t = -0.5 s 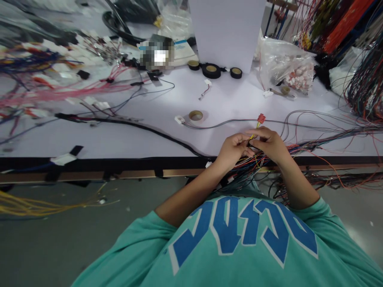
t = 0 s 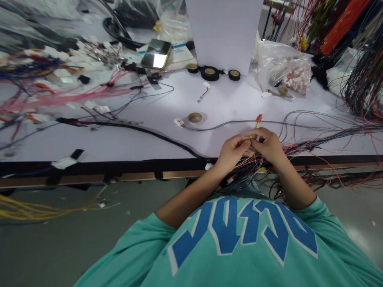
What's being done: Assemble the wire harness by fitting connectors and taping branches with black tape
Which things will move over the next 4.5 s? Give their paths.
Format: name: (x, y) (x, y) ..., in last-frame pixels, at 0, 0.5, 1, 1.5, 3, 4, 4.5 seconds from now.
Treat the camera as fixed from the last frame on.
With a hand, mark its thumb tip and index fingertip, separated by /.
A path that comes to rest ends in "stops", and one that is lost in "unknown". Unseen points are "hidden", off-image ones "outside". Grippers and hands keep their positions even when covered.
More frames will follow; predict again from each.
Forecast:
multicolored wire harness: (256, 159) (254, 159) (255, 160) (256, 159) (250, 160) (249, 163) (247, 163)
black tape roll: (256, 143) (260, 144) (254, 127) (239, 130) (254, 145) (231, 153) (230, 153)
left hand: (254, 142)/(250, 142) (255, 142)/(250, 142) (257, 142)/(245, 137) (255, 144)/(248, 144) (238, 142)/(241, 144) (240, 136)/(237, 138) (240, 141)/(233, 147)
right hand: (250, 141)/(243, 137) (253, 144)/(254, 141) (252, 137)/(245, 139) (252, 138)/(252, 138) (248, 145)/(240, 143) (238, 151)/(244, 154) (241, 149)/(239, 146)

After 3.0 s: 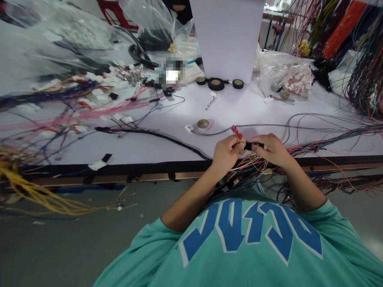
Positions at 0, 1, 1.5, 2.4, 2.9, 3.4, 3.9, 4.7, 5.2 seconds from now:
multicolored wire harness: (254, 161) (253, 163) (251, 164) (253, 164) (256, 162) (253, 168) (252, 163) (255, 161) (262, 157)
black tape roll: (257, 147) (235, 154) (235, 155) (237, 158) (238, 160) (243, 160) (258, 149) (237, 154) (236, 155)
left hand: (242, 144)/(245, 146) (243, 139)/(241, 141) (243, 143)/(237, 149) (244, 148)/(247, 150) (243, 138)/(246, 140) (247, 145)/(243, 147) (248, 148)/(247, 148) (244, 144)/(241, 145) (244, 144)/(240, 147)
right hand: (251, 147)/(244, 145) (242, 153)/(248, 156) (245, 151)/(243, 149) (246, 146)/(239, 144) (248, 154)/(246, 154) (251, 157)/(237, 153) (253, 154)/(253, 148) (258, 157)/(253, 156) (284, 145)/(280, 145)

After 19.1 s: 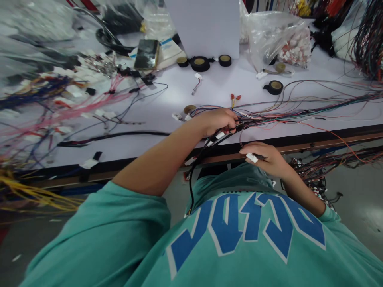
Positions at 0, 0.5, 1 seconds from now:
left hand: (237, 129)/(240, 127) (232, 123)/(233, 126) (225, 132)/(230, 134)
right hand: (245, 159)/(237, 157) (226, 150)/(213, 145) (223, 154)/(209, 147)

